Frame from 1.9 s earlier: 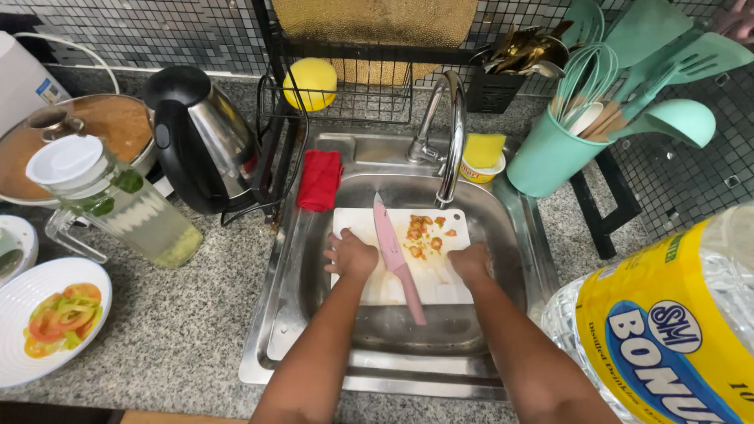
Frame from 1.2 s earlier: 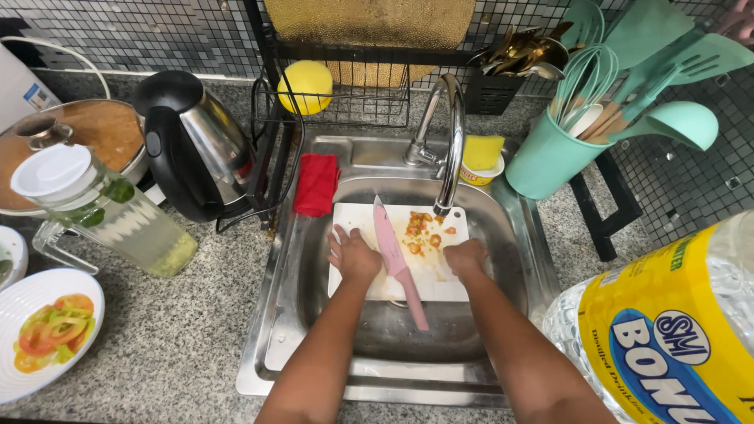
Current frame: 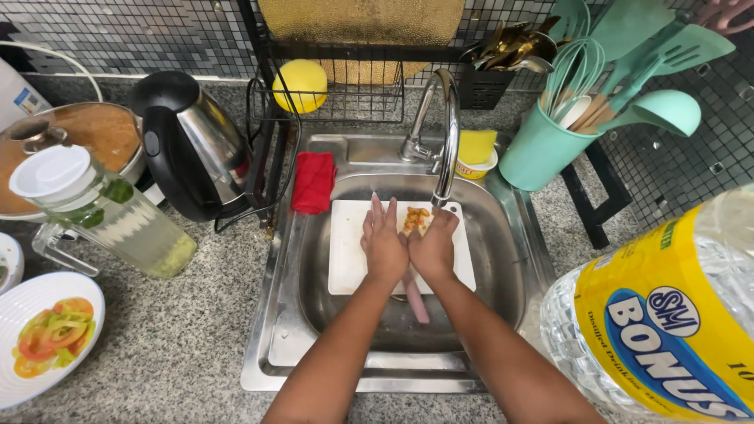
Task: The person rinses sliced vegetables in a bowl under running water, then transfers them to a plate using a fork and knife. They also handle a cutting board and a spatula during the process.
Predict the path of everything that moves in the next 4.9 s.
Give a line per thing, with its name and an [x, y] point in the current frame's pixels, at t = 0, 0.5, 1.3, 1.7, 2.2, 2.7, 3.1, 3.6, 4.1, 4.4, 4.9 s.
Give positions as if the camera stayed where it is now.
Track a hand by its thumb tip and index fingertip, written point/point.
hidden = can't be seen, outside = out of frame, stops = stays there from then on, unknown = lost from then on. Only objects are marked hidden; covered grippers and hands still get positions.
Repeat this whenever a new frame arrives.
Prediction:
left hand: [402, 236]/[392, 200] [411, 220]/[393, 187] [400, 212]/[391, 180] [400, 217]/[393, 184] [404, 215]/[394, 183] [411, 215]/[403, 187] [419, 216]/[410, 201] [408, 231]/[415, 223] [411, 229]/[418, 234] [415, 231]/[427, 237] [418, 246]/[416, 253]
right hand: [415, 230]/[436, 208] [427, 214]/[442, 201] [425, 172]/[433, 167] [430, 154]/[432, 167] [431, 154]/[436, 166] [429, 151]/[433, 165] [437, 164]/[431, 168] [438, 165]/[435, 171] [420, 193]/[432, 196] [431, 215]/[429, 222] [430, 229]/[431, 234]

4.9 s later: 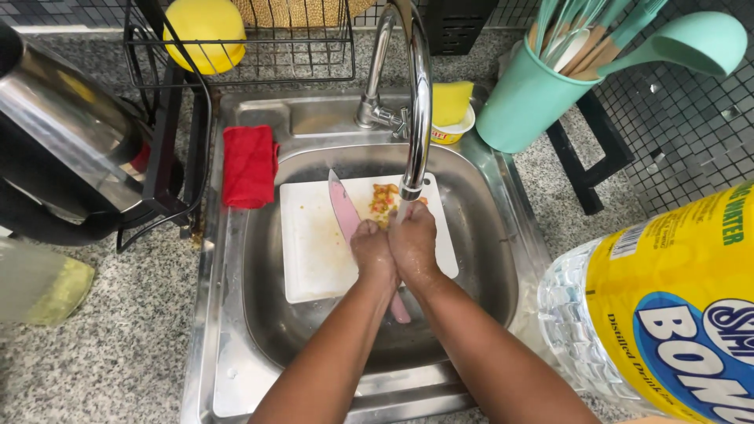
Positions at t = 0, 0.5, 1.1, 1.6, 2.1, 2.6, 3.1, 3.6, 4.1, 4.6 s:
left hand: [383, 227]/[382, 236] [389, 201]/[414, 211] [385, 214]/[403, 217] [374, 205]/[387, 207] [385, 188]/[398, 179] [379, 188]/[393, 180] [376, 180]/[378, 168] [381, 202]/[374, 201] [373, 258]/[355, 210] [322, 299]/[309, 237]
right hand: [394, 212]/[395, 217] [390, 193]/[384, 227] [380, 209]/[380, 209] [387, 184]/[398, 171] [395, 146]/[413, 117] [395, 131]/[416, 124] [386, 176]/[400, 169] [391, 207]/[411, 227] [381, 250]/[387, 221] [344, 272]/[345, 252]

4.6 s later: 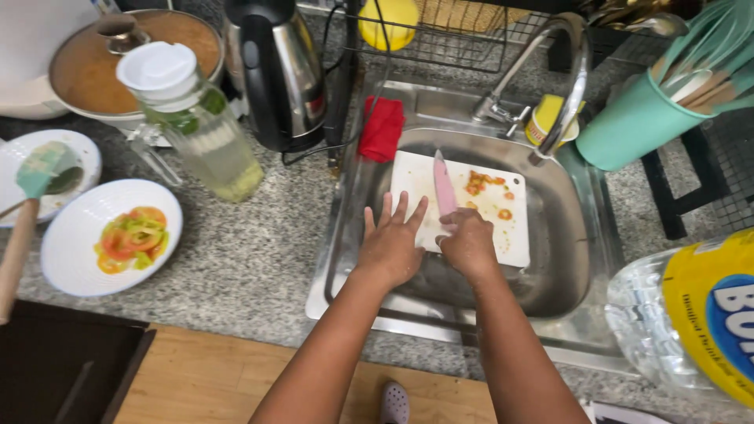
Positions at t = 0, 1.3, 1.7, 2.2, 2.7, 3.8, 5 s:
white bowl with blue rim: [112, 237] [178, 226] [198, 225] [273, 237] [379, 237] [480, 217] [470, 222]
sliced tomatoes and green peppers: [132, 239] [169, 229] [200, 233] [275, 242] [382, 245] [479, 219] [472, 222]
left hand: [422, 252]/[424, 198] [143, 255]/[133, 223] [143, 257]/[135, 226] [214, 262]/[217, 235] [344, 259]/[350, 226] [443, 197]/[441, 197] [442, 194]/[437, 190]
right hand: [439, 239]/[443, 223] [183, 248]/[204, 232] [211, 251]/[210, 244] [298, 255]/[298, 253] [416, 263]/[413, 260] [534, 207]/[543, 200] [521, 148]/[513, 151]

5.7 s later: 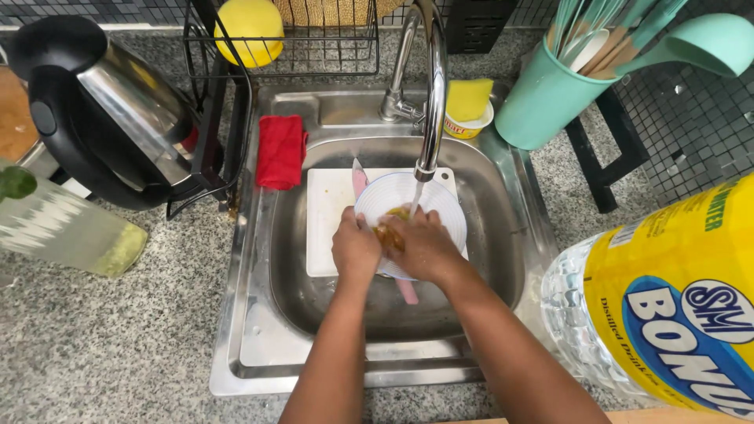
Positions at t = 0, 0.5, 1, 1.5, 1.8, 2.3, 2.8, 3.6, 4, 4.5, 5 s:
sliced tomatoes and green peppers: [392, 231] [396, 230] [390, 225] [391, 225] [389, 223] [389, 223] [389, 221] [394, 229] [407, 227] [407, 215] [411, 213]
left hand: [360, 216]/[359, 211] [358, 212]/[357, 209] [360, 212]/[358, 208] [359, 210]/[360, 208] [361, 211]/[359, 206] [360, 213]/[360, 207] [359, 213]/[361, 209] [361, 212]/[363, 206] [362, 206]/[361, 200] [362, 194]/[363, 188] [365, 193]/[367, 189]
right hand: [385, 254]/[383, 220] [414, 231]/[418, 222] [388, 247]/[378, 220] [397, 241]/[384, 211] [385, 246]/[381, 207] [384, 248]/[380, 211] [381, 251]/[368, 213] [406, 215]/[402, 198] [444, 149]/[436, 146] [446, 122]/[443, 113] [415, 121]/[431, 116]

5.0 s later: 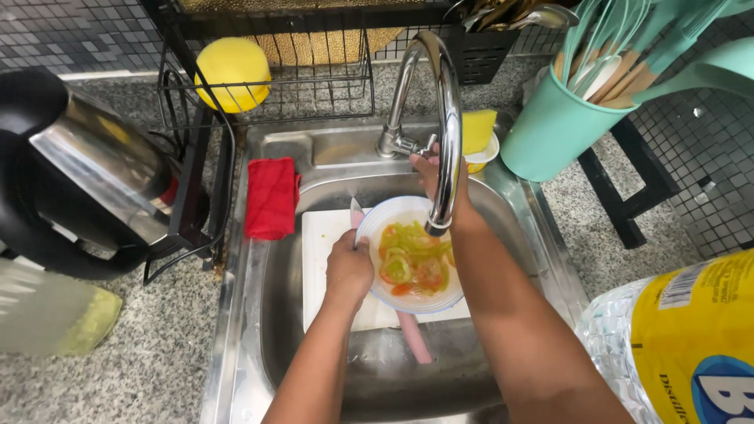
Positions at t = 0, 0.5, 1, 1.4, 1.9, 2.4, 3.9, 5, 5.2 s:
white bowl with blue rim: [411, 254] [409, 265] [411, 280] [410, 287] [422, 292] [429, 304] [447, 314] [464, 311] [465, 312]
sliced tomatoes and green peppers: [413, 258] [408, 270] [393, 280] [391, 287] [405, 298] [419, 300] [421, 288] hidden hidden
left hand: [363, 239]/[366, 232] [358, 253]/[363, 244] [360, 270]/[361, 262] [361, 272]/[360, 264] [373, 279]/[376, 273] [380, 293]/[384, 282] [415, 303]/[401, 283] [464, 326]/[444, 290] [468, 327]/[448, 292]
right hand: [414, 157]/[430, 151] [442, 213]/[427, 200] [394, 264]/[393, 243] [381, 280]/[387, 257] [429, 282]/[420, 260] [449, 274]/[446, 257] [435, 276]/[429, 271] [463, 286]/[453, 267] [465, 287]/[453, 270]

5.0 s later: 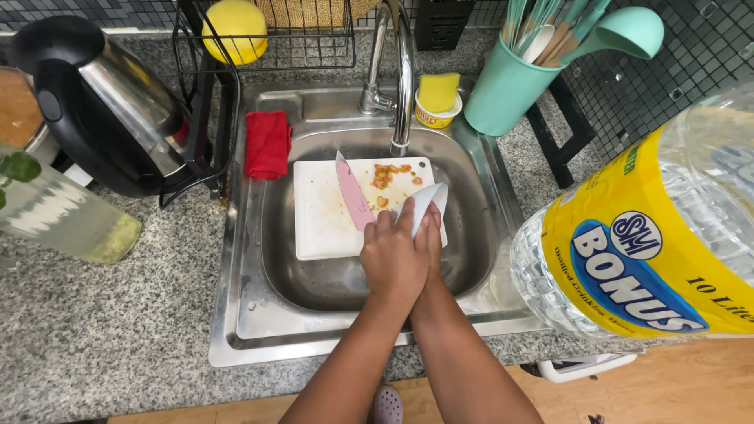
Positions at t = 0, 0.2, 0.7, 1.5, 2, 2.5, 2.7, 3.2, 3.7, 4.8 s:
white bowl with blue rim: [424, 212] [425, 213] [430, 211] [326, 223] [200, 255] [191, 252] [188, 249] stops
sliced tomatoes and green peppers: hidden hidden hidden [294, 236] [138, 278] [104, 275] [107, 270] [102, 267] [94, 262] [118, 280]
left hand: [425, 225]/[409, 200] [428, 226]/[412, 201] [422, 223]/[409, 200] [268, 230]/[276, 226] [134, 276]/[148, 266] [128, 273]/[135, 260] [119, 265]/[123, 255] [103, 276]/[89, 259] [125, 279]/[114, 246] [228, 261]/[226, 252]
right hand: [429, 213]/[421, 200] [431, 216]/[421, 203] [427, 207]/[423, 199] [319, 217]/[308, 197] [174, 265]/[176, 244] [154, 265]/[152, 238] [152, 263]/[153, 235] [151, 264]/[147, 233] [134, 275]/[130, 258] [280, 248]/[269, 243]

